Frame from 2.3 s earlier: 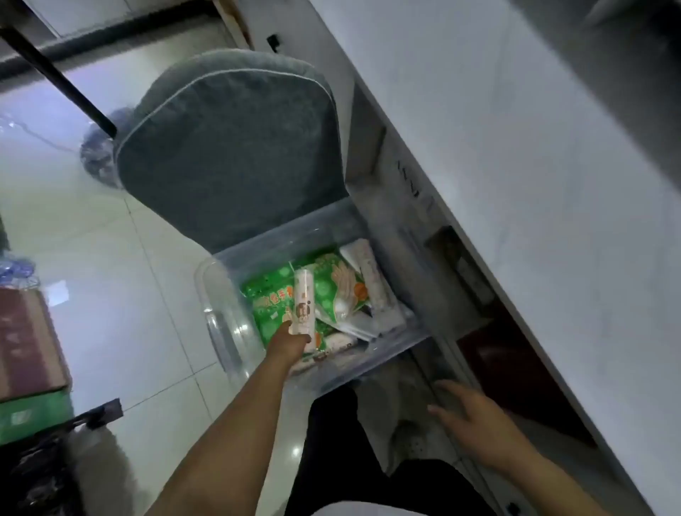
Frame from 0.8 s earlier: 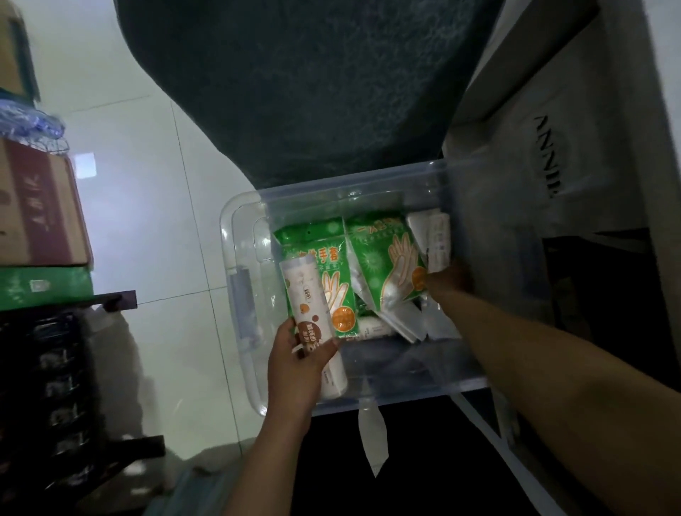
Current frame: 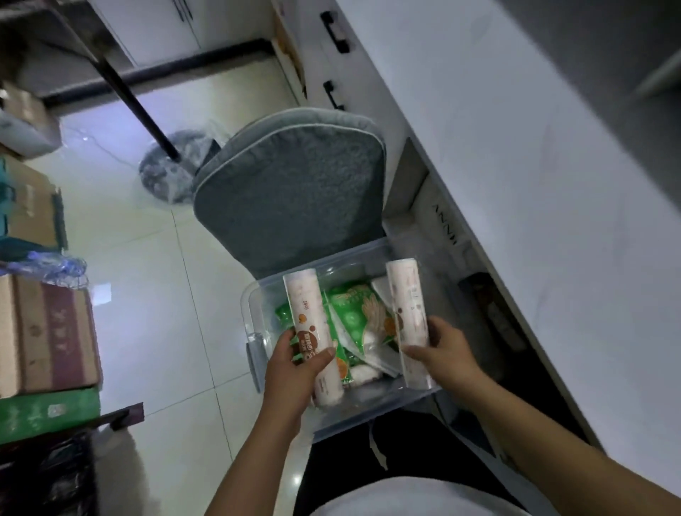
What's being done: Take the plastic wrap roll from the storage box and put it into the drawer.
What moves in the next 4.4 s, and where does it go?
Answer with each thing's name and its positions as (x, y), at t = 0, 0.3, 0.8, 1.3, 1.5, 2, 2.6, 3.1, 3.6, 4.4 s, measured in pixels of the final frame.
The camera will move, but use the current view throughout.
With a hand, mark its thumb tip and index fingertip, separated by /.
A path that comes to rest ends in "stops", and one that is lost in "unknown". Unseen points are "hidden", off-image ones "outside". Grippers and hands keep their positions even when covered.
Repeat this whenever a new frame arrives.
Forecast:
white plastic wrap roll with printed label: (314, 336) (392, 322) (661, 422) outside hidden hidden hidden hidden hidden hidden
white plastic wrap roll with printed label: (409, 321) (531, 381) outside outside hidden hidden hidden outside outside hidden
left hand: (334, 350)/(313, 325) (404, 346)/(388, 312) (616, 447)/(611, 379) outside outside unknown
right hand: (405, 354)/(413, 326) (510, 420)/(529, 377) outside outside unknown

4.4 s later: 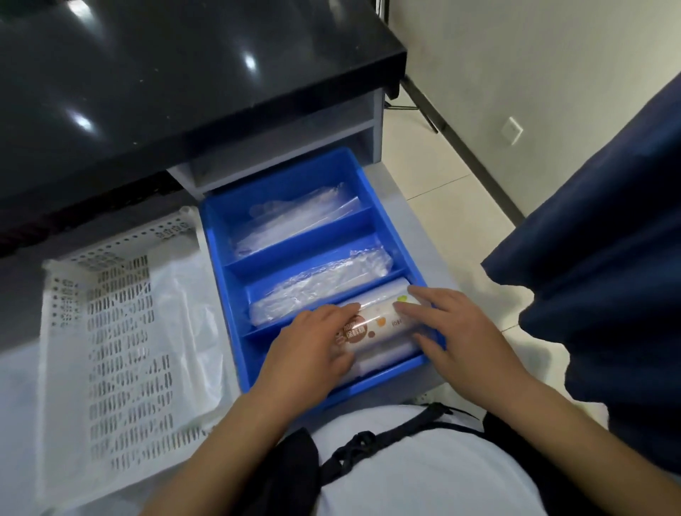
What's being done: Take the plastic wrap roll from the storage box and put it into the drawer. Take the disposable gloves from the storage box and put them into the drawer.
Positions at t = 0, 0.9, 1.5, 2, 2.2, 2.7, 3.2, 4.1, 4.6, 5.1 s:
white plastic wrap roll with printed label: (356, 325) (372, 323) (333, 413) hidden hidden hidden hidden hidden hidden hidden
left hand: (353, 352)/(360, 301) (335, 364)/(335, 325) outside/(164, 477) outside outside outside outside outside outside outside
right hand: (417, 338)/(397, 307) (417, 331)/(408, 312) (262, 498)/(246, 417) outside outside outside outside outside outside outside

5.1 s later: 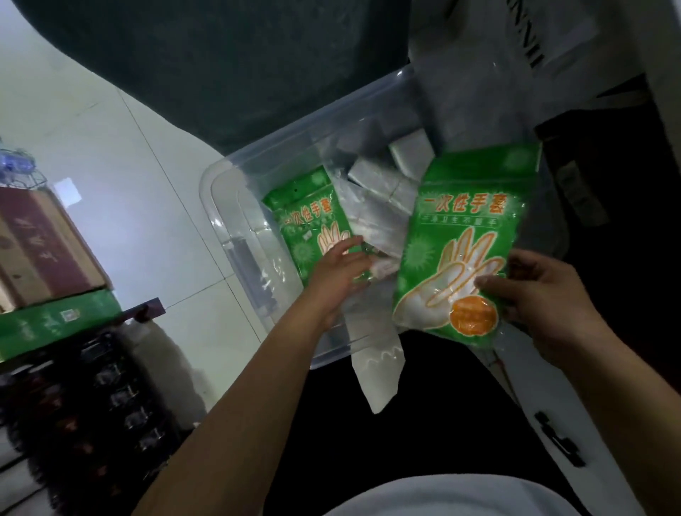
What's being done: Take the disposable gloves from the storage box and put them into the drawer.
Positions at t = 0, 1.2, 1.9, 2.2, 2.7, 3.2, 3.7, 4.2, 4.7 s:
green pack of disposable gloves: (463, 247) (482, 286) (544, 300) (640, 471) outside outside outside outside outside
green pack of disposable gloves: (315, 223) (343, 218) (322, 283) (341, 367) outside outside outside outside outside
left hand: (373, 262)/(364, 240) (353, 243)/(334, 243) (316, 348)/(306, 318) (312, 442)/(306, 389) outside outside outside outside outside
right hand: (475, 283)/(473, 259) (488, 320)/(483, 298) (556, 355)/(553, 326) outside outside outside outside outside outside

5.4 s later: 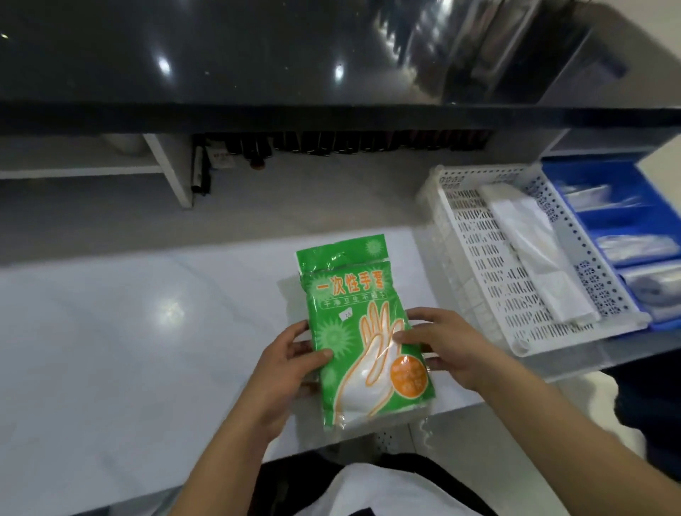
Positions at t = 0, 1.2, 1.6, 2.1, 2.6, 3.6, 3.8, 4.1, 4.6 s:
green pack of disposable gloves: (356, 319) outside outside outside (671, 172) (617, 181) (613, 168) (620, 169) (648, 167)
green pack of disposable gloves: (364, 333) outside outside outside (671, 176) (619, 186) (611, 175) (618, 175) (648, 172)
left hand: (330, 356)/(324, 323) outside outside (599, 240)/(580, 220) (599, 241)/(569, 220) (592, 239)/(564, 222) (595, 238)/(574, 220) (589, 240)/(565, 222) (594, 240)/(565, 222)
right hand: (394, 341)/(392, 320) outside outside outside outside/(672, 150) (628, 167)/(606, 165) (616, 174)/(606, 149) (603, 188)/(598, 155) (645, 190)/(632, 158)

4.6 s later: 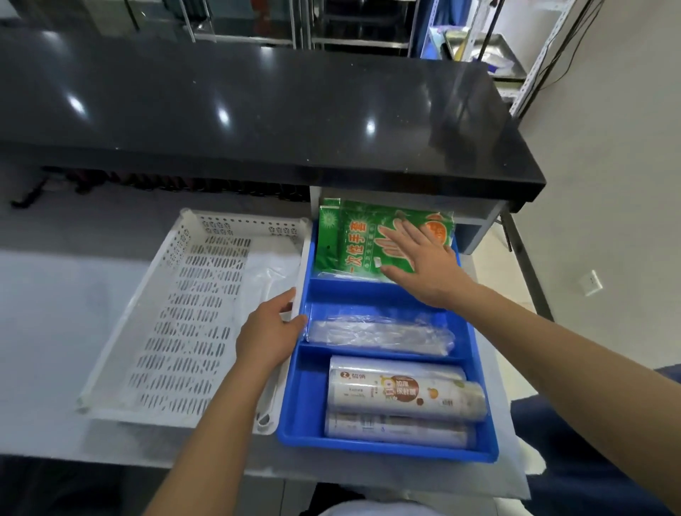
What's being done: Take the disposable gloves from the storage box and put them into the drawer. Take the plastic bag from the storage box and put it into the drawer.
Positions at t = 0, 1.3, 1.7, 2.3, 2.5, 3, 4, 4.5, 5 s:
green pack of disposable gloves: (381, 237) (328, 266) stops
green pack of disposable gloves: (381, 244) (333, 270) stops
left hand: (304, 313)/(291, 286) outside outside outside outside outside outside outside outside
right hand: (381, 265)/(384, 226) outside outside outside outside outside outside outside outside

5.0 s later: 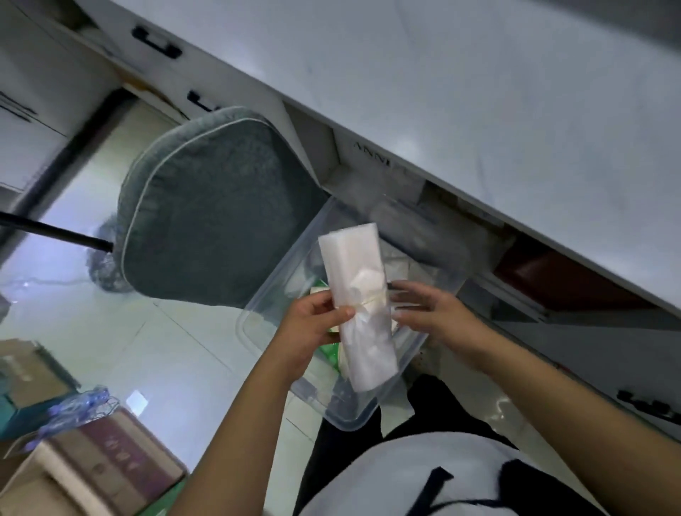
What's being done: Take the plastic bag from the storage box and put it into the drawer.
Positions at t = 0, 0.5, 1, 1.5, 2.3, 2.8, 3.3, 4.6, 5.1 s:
banded bundle of white plastic bags: (360, 306) (350, 331) (314, 337) (320, 337) (327, 336) (340, 387) (453, 509) hidden hidden
banded bundle of white plastic bags: (378, 251) (378, 251) (378, 251) (374, 252) (390, 290) (399, 386) outside hidden hidden
left hand: (355, 313)/(358, 299) (337, 329)/(331, 312) (307, 340)/(303, 330) (314, 341)/(310, 334) (317, 335)/(320, 314) (355, 381)/(375, 350) outside/(510, 473) unknown
right hand: (392, 319)/(388, 288) (366, 329)/(359, 312) (376, 285)/(381, 268) (371, 271)/(365, 262) (401, 301)/(388, 283) (407, 407)/(400, 372) outside unknown

